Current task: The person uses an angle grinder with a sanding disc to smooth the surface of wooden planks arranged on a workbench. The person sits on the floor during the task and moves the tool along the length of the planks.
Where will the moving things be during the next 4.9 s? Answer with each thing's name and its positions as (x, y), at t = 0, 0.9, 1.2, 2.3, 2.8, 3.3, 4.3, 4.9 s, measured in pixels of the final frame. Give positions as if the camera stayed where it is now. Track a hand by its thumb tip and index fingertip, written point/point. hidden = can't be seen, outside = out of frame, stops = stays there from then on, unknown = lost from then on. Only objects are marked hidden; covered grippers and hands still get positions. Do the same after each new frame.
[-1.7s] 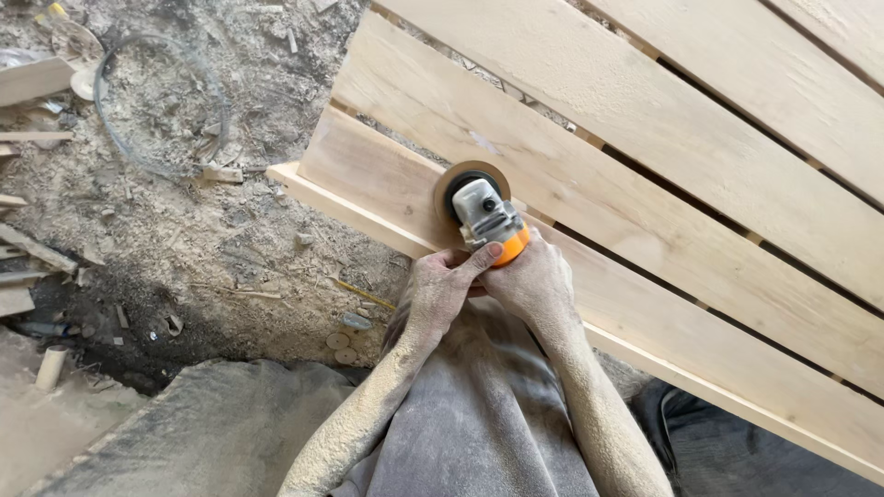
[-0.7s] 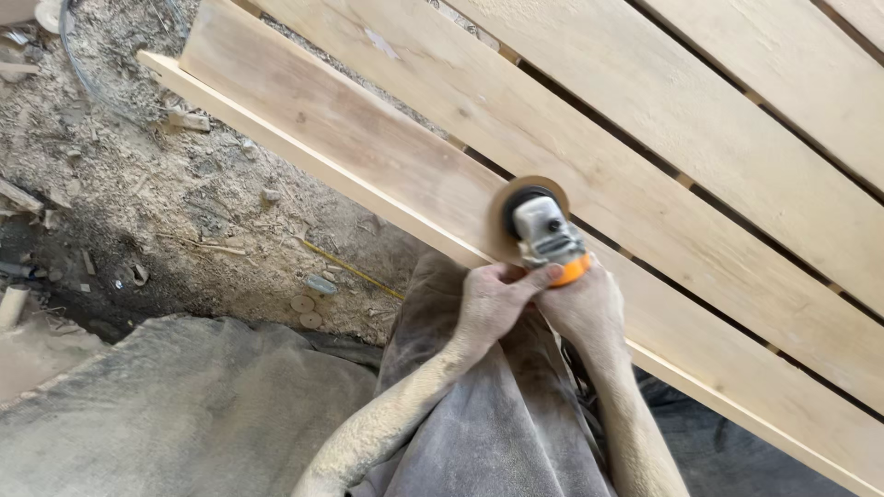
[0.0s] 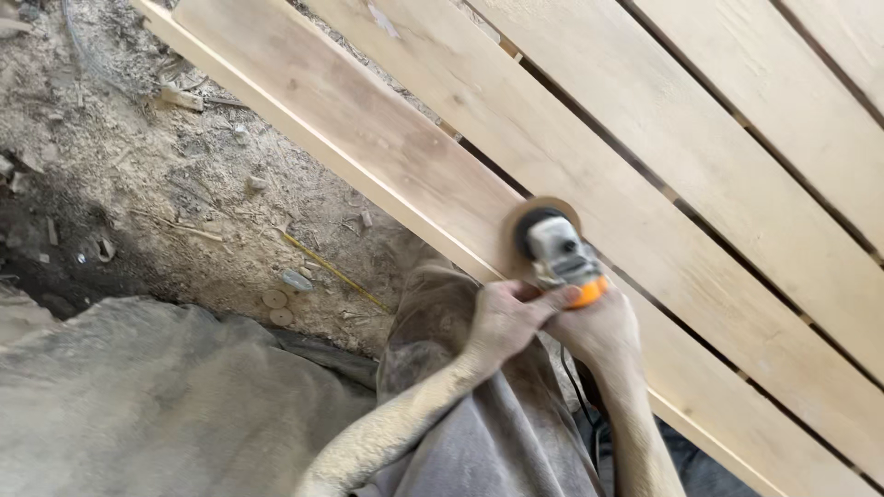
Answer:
orange and silver angle grinder with sanding disc: (566, 264) (525, 217) (661, 311) (534, 252) (494, 220) (654, 343) (595, 303) (482, 209)
left hand: (570, 293)/(557, 302) (530, 245)/(521, 260) (669, 348)/(634, 356) (536, 284)/(521, 297) (497, 251)/(486, 269) (674, 386)/(656, 389) (605, 333)/(595, 337) (485, 237)/(482, 254)
right hand: (543, 305)/(563, 293) (511, 257)/(544, 246) (629, 355)/(649, 342) (518, 285)/(547, 272) (480, 255)/(510, 242) (644, 384)/(659, 365) (584, 344)/(606, 324) (468, 247)/(496, 226)

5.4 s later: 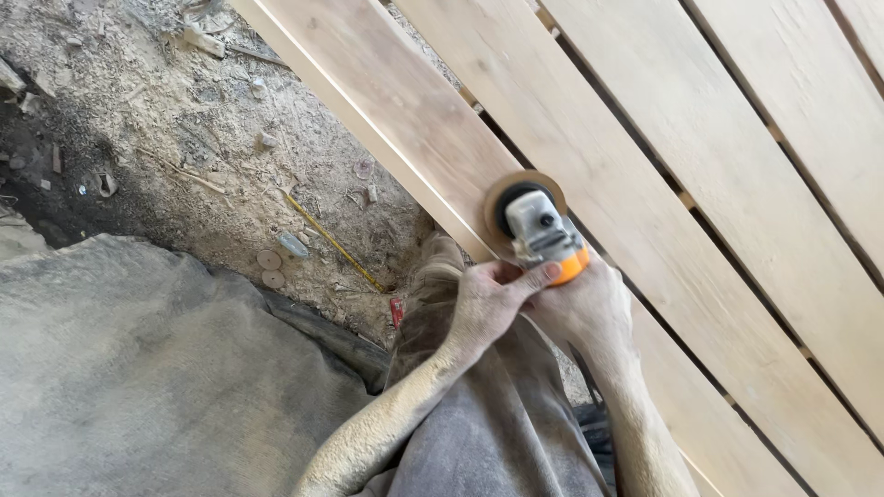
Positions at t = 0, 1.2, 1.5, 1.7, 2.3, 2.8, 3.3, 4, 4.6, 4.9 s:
orange and silver angle grinder with sanding disc: (547, 239) (698, 391) (758, 446) (721, 409) (739, 434) outside (754, 485) (676, 393) (634, 344) (691, 406)
left hand: (549, 275)/(534, 286) (709, 428)/(675, 426) (774, 484)/(729, 475) (731, 446)/(700, 440) (745, 470)/(707, 462) outside outside (688, 433)/(661, 431) (644, 380)/(623, 379) (706, 449)/(678, 446)
right hand: (520, 286)/(549, 262) (675, 420)/(685, 415) (721, 462)/(726, 460) (691, 434)/(701, 437) (708, 462)/(719, 458) outside outside (655, 422)/(675, 411) (621, 377)/(646, 367) (672, 435)/(692, 424)

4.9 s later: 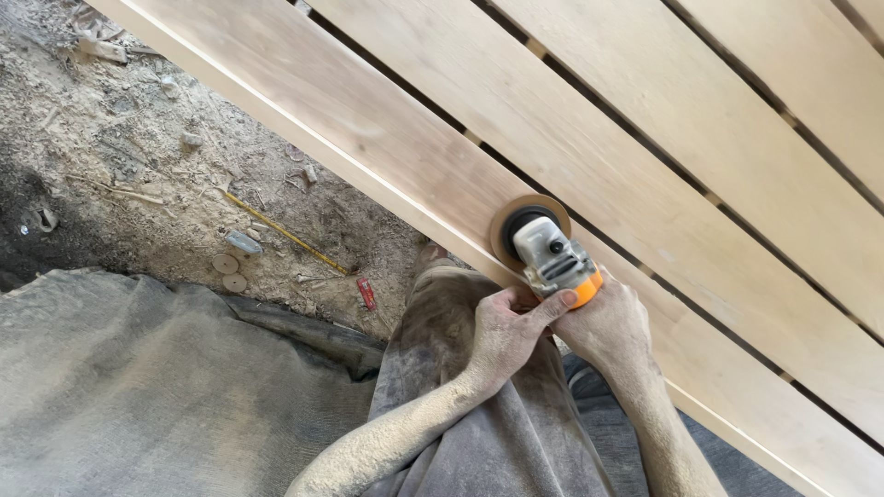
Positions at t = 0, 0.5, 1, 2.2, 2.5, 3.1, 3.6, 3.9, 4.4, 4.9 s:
orange and silver angle grinder with sanding disc: (558, 264) (669, 335) (528, 223) (513, 207) (668, 325) (802, 429) (677, 333) (722, 364) (684, 332) (669, 332)
left hand: (568, 299)/(552, 310) (690, 381)/(655, 384) (531, 259)/(517, 272) (516, 241)/(507, 250) (679, 363)/(649, 365) (829, 477)/(774, 463) (687, 370)/(661, 366) (738, 400)/(707, 396) (693, 369)/(665, 367) (684, 371)/(654, 372)
right hand: (545, 301)/(571, 288) (653, 368)/(662, 358) (503, 267)/(527, 256) (494, 251)/(527, 235) (638, 353)/(658, 341) (780, 455)/(781, 455) (666, 369)/(688, 354) (714, 391)/(719, 377) (670, 365)/(686, 352) (646, 362)/(662, 348)

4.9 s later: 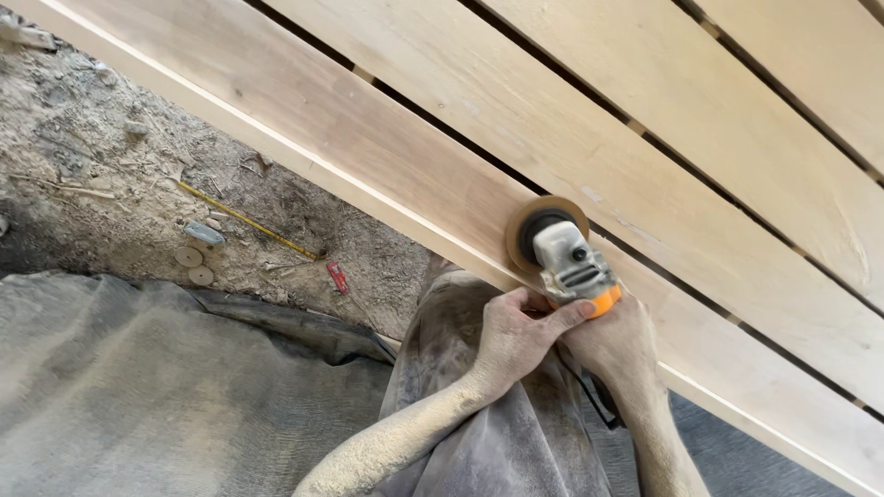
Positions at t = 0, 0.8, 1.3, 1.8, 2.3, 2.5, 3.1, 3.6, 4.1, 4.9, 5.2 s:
orange and silver angle grinder with sanding disc: (576, 272) (584, 286) (555, 258) (671, 326) (767, 392) (734, 372) (674, 326) (843, 419) (823, 422) (716, 368) (670, 337)
left hand: (585, 311)/(564, 317) (595, 326)/(572, 327) (560, 295)/(545, 296) (679, 367)/(641, 367) (791, 439)/(745, 434) (757, 420)/(715, 416) (684, 362)/(653, 362) outside/(833, 460) (858, 473)/(803, 463) (737, 412)/(704, 407) (684, 377)/(655, 379)
right hand: (553, 306)/(573, 291) (565, 322)/(585, 310) (543, 290)/(559, 279) (651, 358)/(660, 354) (744, 421)/(755, 415) (718, 405)/(733, 395) (664, 363)/(684, 345) (808, 443)/(815, 441) (797, 449)/(807, 444) (701, 399)/(719, 383) (652, 369)/(676, 353)

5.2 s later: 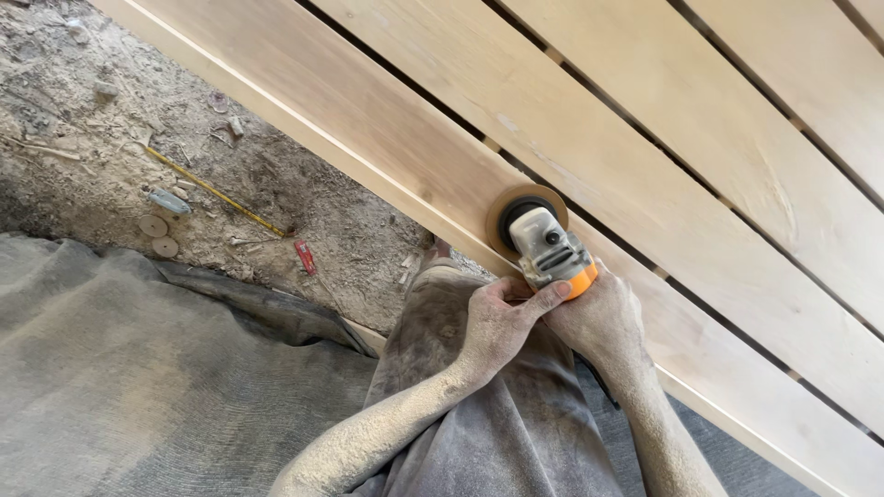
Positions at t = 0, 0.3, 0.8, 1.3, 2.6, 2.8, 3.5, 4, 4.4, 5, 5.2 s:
orange and silver angle grinder with sanding disc: (554, 255) (506, 217) (610, 287) (765, 395) (817, 440) (850, 464) (785, 387) (865, 455) outside outside (852, 440)
left hand: (561, 292)/(542, 304) (512, 251)/(499, 268) (629, 326)/(603, 335) (798, 442)/(758, 437) (850, 483)/(792, 467) outside/(820, 494) (792, 413)/(747, 407) (877, 486)/(819, 468) outside outside/(851, 480) (872, 473)/(818, 458)
right hand: (532, 286)/(564, 276) (490, 255)/(518, 241) (602, 323)/(625, 305) (751, 422)/(756, 404) (783, 458)/(787, 465) (811, 478)/(814, 483) (763, 409)/(771, 413) (838, 471)/(831, 477) outside (859, 481)/(854, 488) (826, 458)/(823, 461)

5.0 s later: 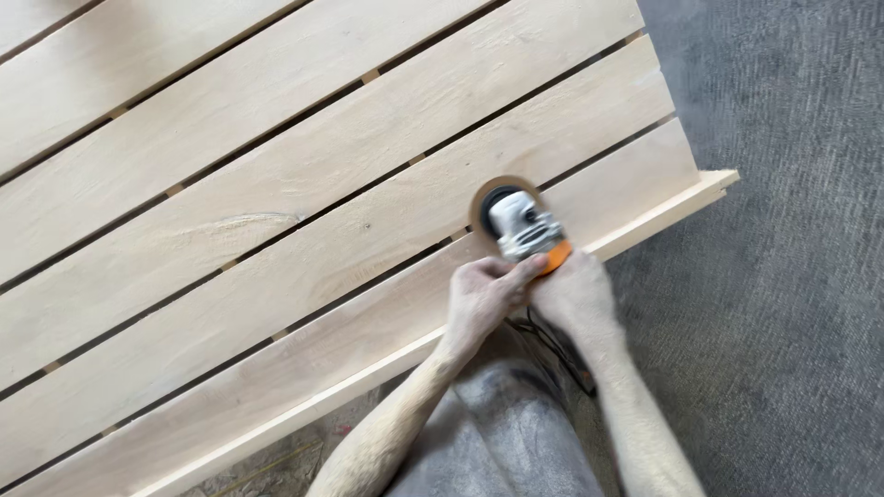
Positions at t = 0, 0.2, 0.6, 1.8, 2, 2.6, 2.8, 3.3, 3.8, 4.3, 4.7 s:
orange and silver angle grinder with sanding disc: (529, 235) (458, 275) (538, 265) (407, 343) (379, 358) (271, 413) (303, 394) (488, 295) (641, 203) (540, 248) (668, 194)
left hand: (536, 263)/(520, 282) (464, 304)/(460, 318) (542, 299)/(531, 317) (402, 386)/(406, 396) (370, 404)/(379, 406) (273, 449)/(290, 447) (301, 433)/(316, 430) (495, 331)/(490, 341) (661, 230)/(642, 252) (559, 276)/(547, 286) (694, 209)/(666, 231)
right hand: (525, 275)/(553, 266) (453, 319)/(490, 296) (536, 299)/(559, 295) (413, 377)/(436, 360) (382, 395)/(408, 376) (274, 455)/(302, 409) (302, 439)/(333, 397) (489, 331)/(510, 316) (637, 242)/(656, 231) (543, 290)/(572, 261) (656, 223)/(678, 212)

